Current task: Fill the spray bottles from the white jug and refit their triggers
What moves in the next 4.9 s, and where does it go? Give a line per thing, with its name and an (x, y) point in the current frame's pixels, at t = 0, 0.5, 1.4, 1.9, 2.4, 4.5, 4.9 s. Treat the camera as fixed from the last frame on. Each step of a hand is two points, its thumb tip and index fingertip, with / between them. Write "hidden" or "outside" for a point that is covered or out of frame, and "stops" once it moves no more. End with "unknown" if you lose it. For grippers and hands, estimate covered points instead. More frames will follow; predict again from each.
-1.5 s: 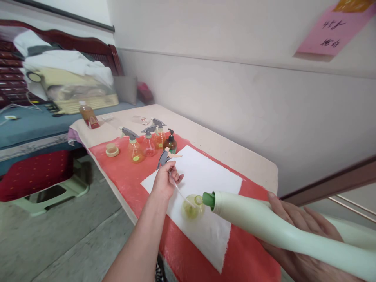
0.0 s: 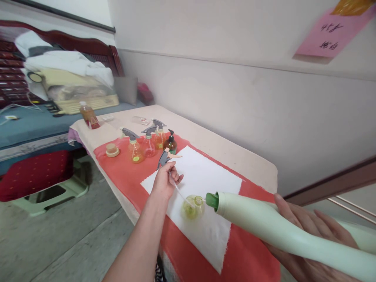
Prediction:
white detergent jug with green spout: (303, 235) (304, 236) (303, 236) (303, 236) (303, 236) hidden (226, 177)

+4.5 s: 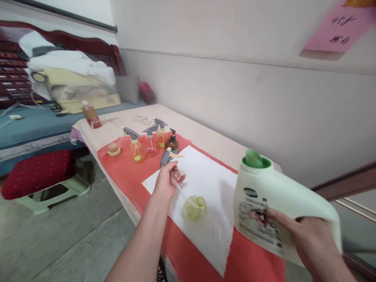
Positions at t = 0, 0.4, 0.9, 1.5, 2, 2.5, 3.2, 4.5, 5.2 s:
clear yellow spray bottle: (194, 208) (194, 208) (194, 208) (221, 209) (224, 209) (232, 209) (234, 211) (229, 218) (224, 216)
grey and peach spray trigger: (166, 157) (164, 157) (183, 162) (205, 166) (199, 170) (213, 172) stops
left hand: (178, 161)/(174, 169) (174, 158)/(173, 167) (195, 165)/(192, 168) (206, 171)/(208, 177) (201, 169)/(204, 175) (213, 175)/(216, 181) (214, 177)/(216, 186) (213, 180)/(213, 188) (211, 179)/(211, 189)

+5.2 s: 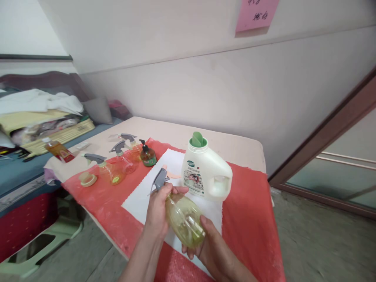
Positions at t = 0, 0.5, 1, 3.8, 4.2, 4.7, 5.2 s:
clear yellow spray bottle: (186, 220) (189, 216) (259, 193) (236, 166) stops
grey and peach spray trigger: (160, 179) (168, 189) (326, 175) (245, 149) stops
clear yellow spray bottle: (113, 173) (113, 173) (113, 173) (128, 192) (198, 226) (184, 226) (182, 237)
grey and green spray trigger: (95, 158) (95, 158) (95, 158) (92, 173) (159, 186) (151, 190) (158, 191)
left hand: (172, 184)/(174, 194) (183, 188)/(186, 191) (178, 192)/(174, 176) (109, 177)/(115, 177) (178, 197)/(177, 195) (166, 190)/(165, 197) (175, 197)/(175, 205)
right hand: (199, 214)/(184, 215) (187, 239)/(194, 197) (246, 195)/(270, 180) (191, 217)/(183, 219) (214, 215)/(183, 225) (184, 244)/(190, 215) (189, 252)/(173, 222)

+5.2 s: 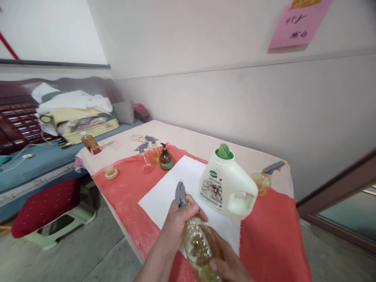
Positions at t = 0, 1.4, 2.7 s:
white detergent jug with green spout: (226, 185) (226, 185) (302, 260)
clear yellow spray bottle: (200, 248) (193, 223) (193, 223)
grey and green spray trigger: (182, 195) (136, 192) (141, 189)
left hand: (199, 205)/(197, 213) (135, 183)/(143, 187) (142, 180)/(150, 185)
right hand: (213, 264)/(192, 230) (228, 218)/(239, 207) (288, 252)/(261, 232)

